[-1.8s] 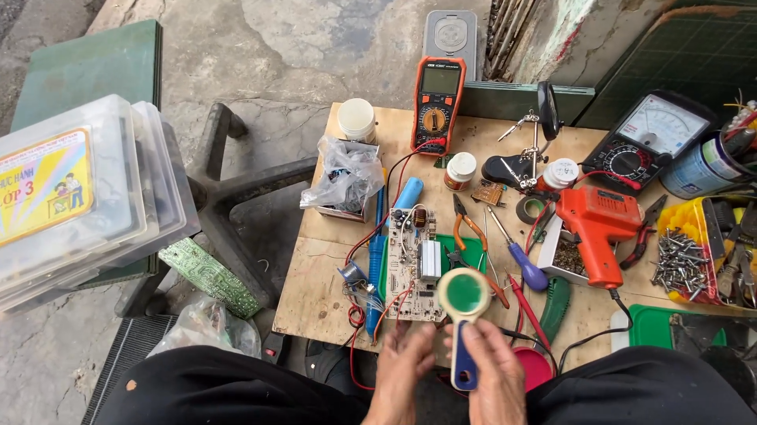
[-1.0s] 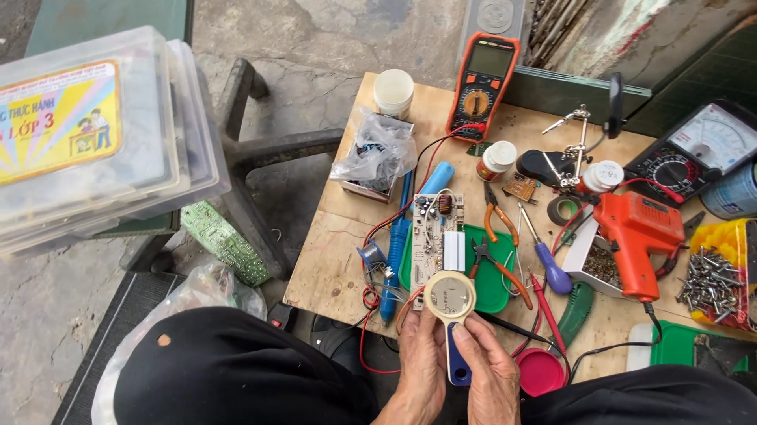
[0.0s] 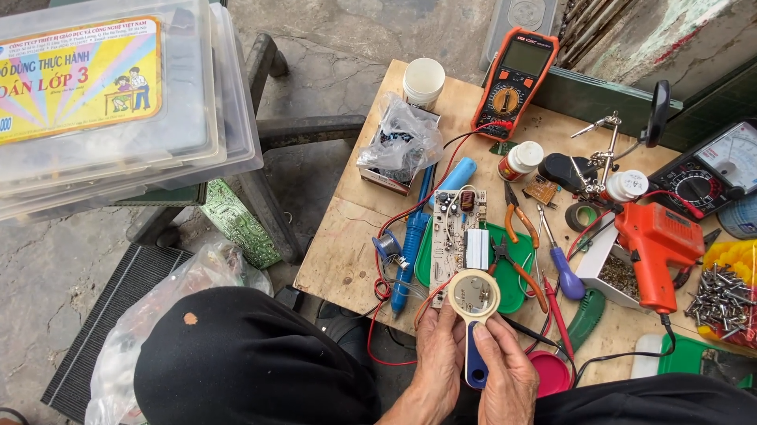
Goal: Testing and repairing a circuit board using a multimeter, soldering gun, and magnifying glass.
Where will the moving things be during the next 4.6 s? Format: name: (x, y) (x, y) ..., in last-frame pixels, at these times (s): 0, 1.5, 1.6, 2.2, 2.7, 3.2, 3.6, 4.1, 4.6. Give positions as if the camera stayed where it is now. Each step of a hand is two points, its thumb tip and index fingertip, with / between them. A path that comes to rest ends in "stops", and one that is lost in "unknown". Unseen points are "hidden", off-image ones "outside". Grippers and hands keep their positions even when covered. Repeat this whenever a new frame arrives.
left hand: (456, 290)/(467, 279) (458, 294)/(473, 288) (459, 293)/(472, 285) (460, 295)/(469, 288) (459, 293)/(469, 281) (456, 295)/(470, 288) (456, 296)/(471, 294) (456, 296)/(469, 286) (457, 295)/(471, 287)

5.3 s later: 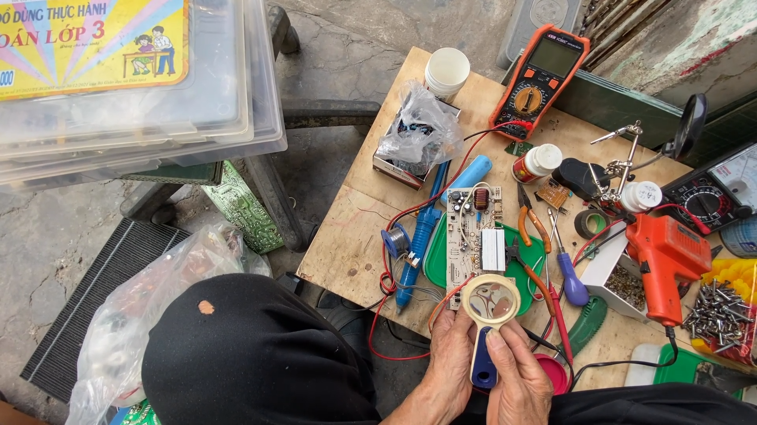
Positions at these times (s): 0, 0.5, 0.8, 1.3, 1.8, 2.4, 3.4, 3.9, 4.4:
cream magnifying glass with blue handle: (487, 323) (488, 324) (489, 324) (490, 324) (491, 324) (493, 324) (496, 325) (505, 326) outside
left hand: (478, 296)/(486, 288) (478, 295)/(487, 287) (475, 294)/(482, 279) (475, 292)/(489, 288) (475, 293)/(486, 294) (474, 294)/(486, 298) (472, 295)/(486, 293) (468, 297)/(472, 311) (472, 294)/(473, 280)
right hand: (491, 339)/(498, 316) (491, 338)/(498, 314) (492, 339)/(498, 314) (493, 339)/(501, 316) (494, 340)/(503, 317) (496, 339)/(503, 316) (499, 340)/(507, 317) (513, 340)/(520, 321) outside

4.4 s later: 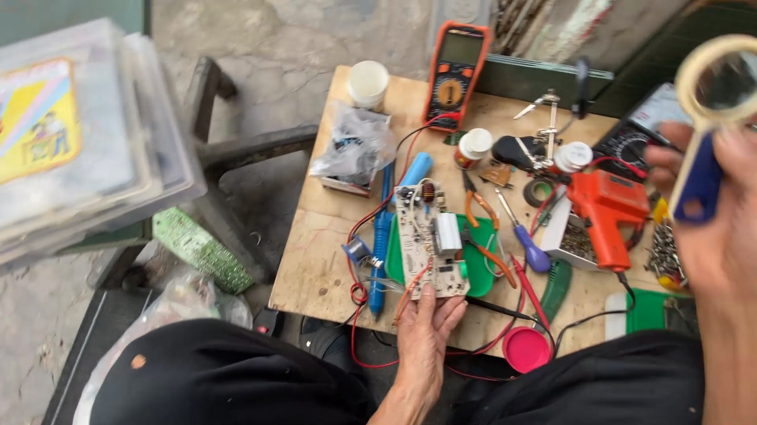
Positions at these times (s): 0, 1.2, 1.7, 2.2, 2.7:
cream magnifying glass with blue handle: (710, 118) (684, 100) (679, 100) (694, 101) (697, 108)
beige circuit board with silver heatsink: (431, 241) (445, 237) (445, 237) (445, 237) (439, 234)
right hand: (714, 146)/(694, 130) (694, 101)/(675, 110) (694, 101)/(670, 107) (708, 107)/(672, 99) (720, 112)/(669, 114)

